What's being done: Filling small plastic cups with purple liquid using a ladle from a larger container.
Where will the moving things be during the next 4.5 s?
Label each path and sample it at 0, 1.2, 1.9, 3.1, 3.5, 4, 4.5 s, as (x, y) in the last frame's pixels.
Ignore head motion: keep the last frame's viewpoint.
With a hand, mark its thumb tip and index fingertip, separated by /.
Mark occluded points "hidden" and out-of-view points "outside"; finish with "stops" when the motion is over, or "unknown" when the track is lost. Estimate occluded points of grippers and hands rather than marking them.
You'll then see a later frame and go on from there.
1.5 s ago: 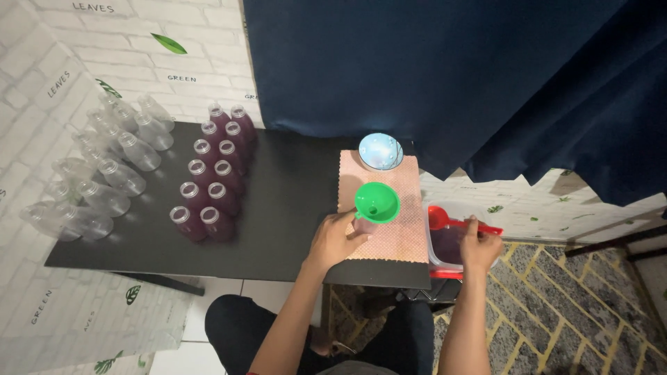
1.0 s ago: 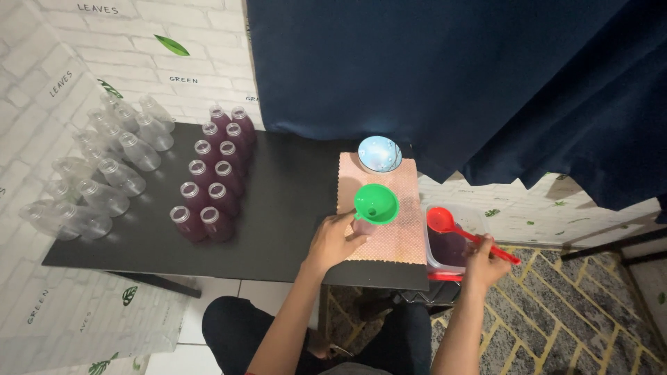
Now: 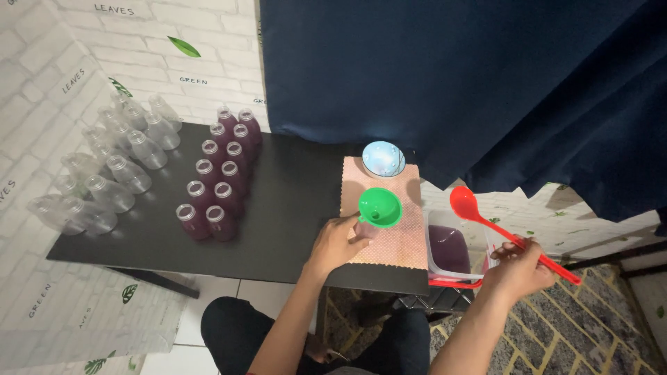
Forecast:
red plastic ladle: (502, 231) (423, 215) (422, 215) (476, 223) (470, 233) (447, 236) (453, 232)
left hand: (365, 240)/(355, 234) (366, 243)/(365, 216) (365, 243)/(365, 216) (366, 242)/(363, 225) (366, 242)/(359, 232) (367, 240)/(361, 228) (368, 241)/(365, 224)
right hand: (525, 243)/(522, 245) (453, 215)/(439, 219) (453, 217)/(440, 221) (500, 230)/(493, 240) (481, 230)/(479, 240) (441, 236)/(443, 242) (453, 231)/(455, 234)

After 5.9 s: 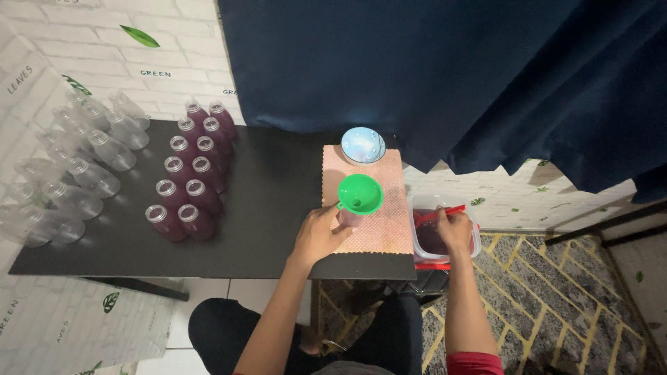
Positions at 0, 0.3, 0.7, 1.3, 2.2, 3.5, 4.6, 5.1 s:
red plastic ladle: (437, 215) (439, 215) (443, 215) (446, 223) (476, 230) (407, 205) (407, 207) (448, 206)
right hand: (438, 210)/(439, 219) (443, 209)/(440, 217) (449, 208)/(446, 215) (456, 226)/(446, 232) (498, 237)/(488, 238) (428, 203)/(418, 207) (430, 214)/(423, 210) (473, 215)/(464, 221)

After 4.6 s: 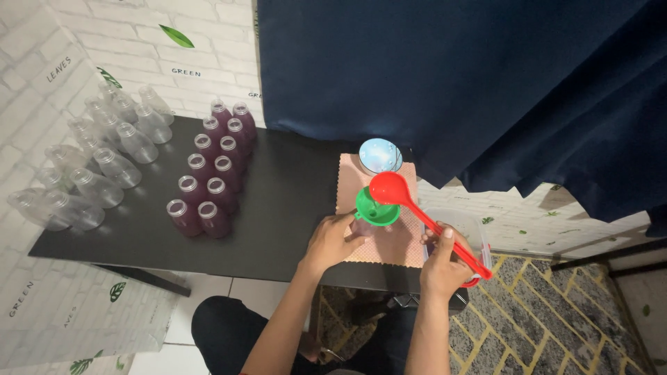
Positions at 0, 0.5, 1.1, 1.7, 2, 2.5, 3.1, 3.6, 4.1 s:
red plastic ladle: (426, 220) (466, 223) (454, 233) (443, 234) (446, 232) (455, 234) (464, 245) (493, 252) (496, 232)
right hand: (450, 229)/(442, 225) (491, 233)/(482, 238) (463, 236)/(459, 240) (435, 235)/(439, 241) (444, 231)/(445, 239) (463, 233)/(458, 243) (477, 246)/(463, 252) (520, 259)/(501, 261) (519, 236)/(506, 237)

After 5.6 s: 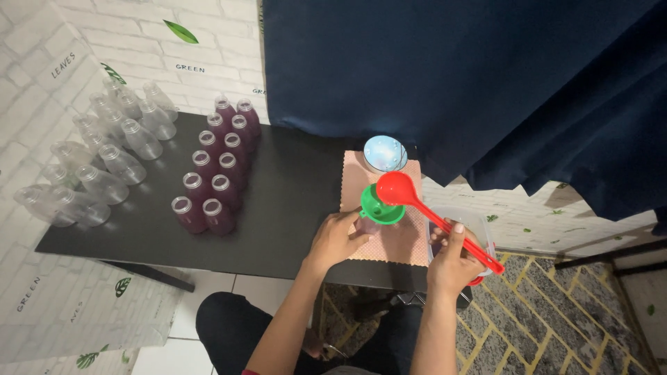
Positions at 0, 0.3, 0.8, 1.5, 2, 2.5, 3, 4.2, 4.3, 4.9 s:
red plastic ladle: (435, 219) (434, 221) (474, 226) (452, 231) (447, 228) (454, 231) (462, 236) (510, 237) (509, 233) (444, 215)
right hand: (460, 224)/(449, 223) (458, 228)/(448, 224) (500, 234)/(488, 236) (455, 230)/(454, 240) (441, 229)/(439, 234) (457, 229)/(458, 237) (467, 237)/(462, 240) (532, 246)/(522, 246) (529, 243)/(523, 246) (464, 215)/(455, 222)

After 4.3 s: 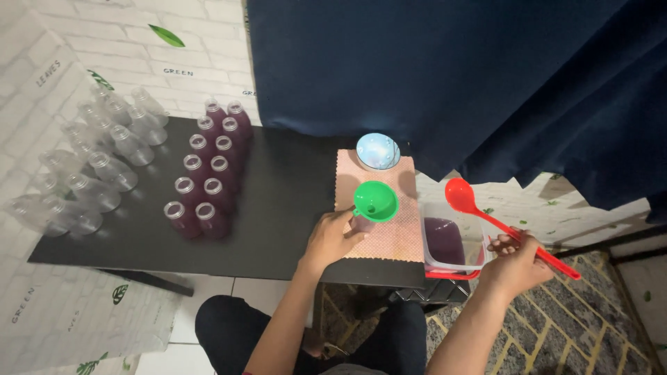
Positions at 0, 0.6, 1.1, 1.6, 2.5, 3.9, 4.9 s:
red plastic ladle: (501, 226) (436, 210) (426, 215) (426, 215) (459, 223) (440, 228) (449, 222)
right hand: (522, 235)/(515, 239) (456, 210)/(448, 217) (446, 218)/(440, 217) (447, 220)/(441, 217) (466, 218)/(467, 228) (433, 232)/(439, 234) (454, 214)/(451, 226)

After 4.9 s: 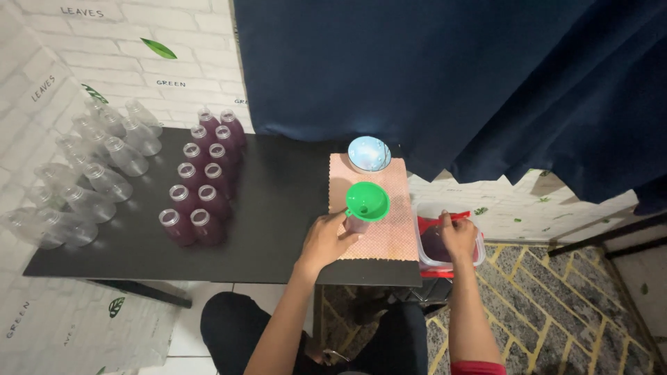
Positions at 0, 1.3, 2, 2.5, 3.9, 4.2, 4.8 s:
red plastic ladle: (441, 221) (475, 241) (498, 231) (466, 211) (419, 212) (419, 213) (469, 220)
right hand: (444, 213)/(443, 225) (494, 245)/(488, 251) (517, 240)/(509, 236) (490, 215)/(478, 216) (443, 214)/(432, 214) (445, 222)/(436, 219) (492, 217)/(482, 226)

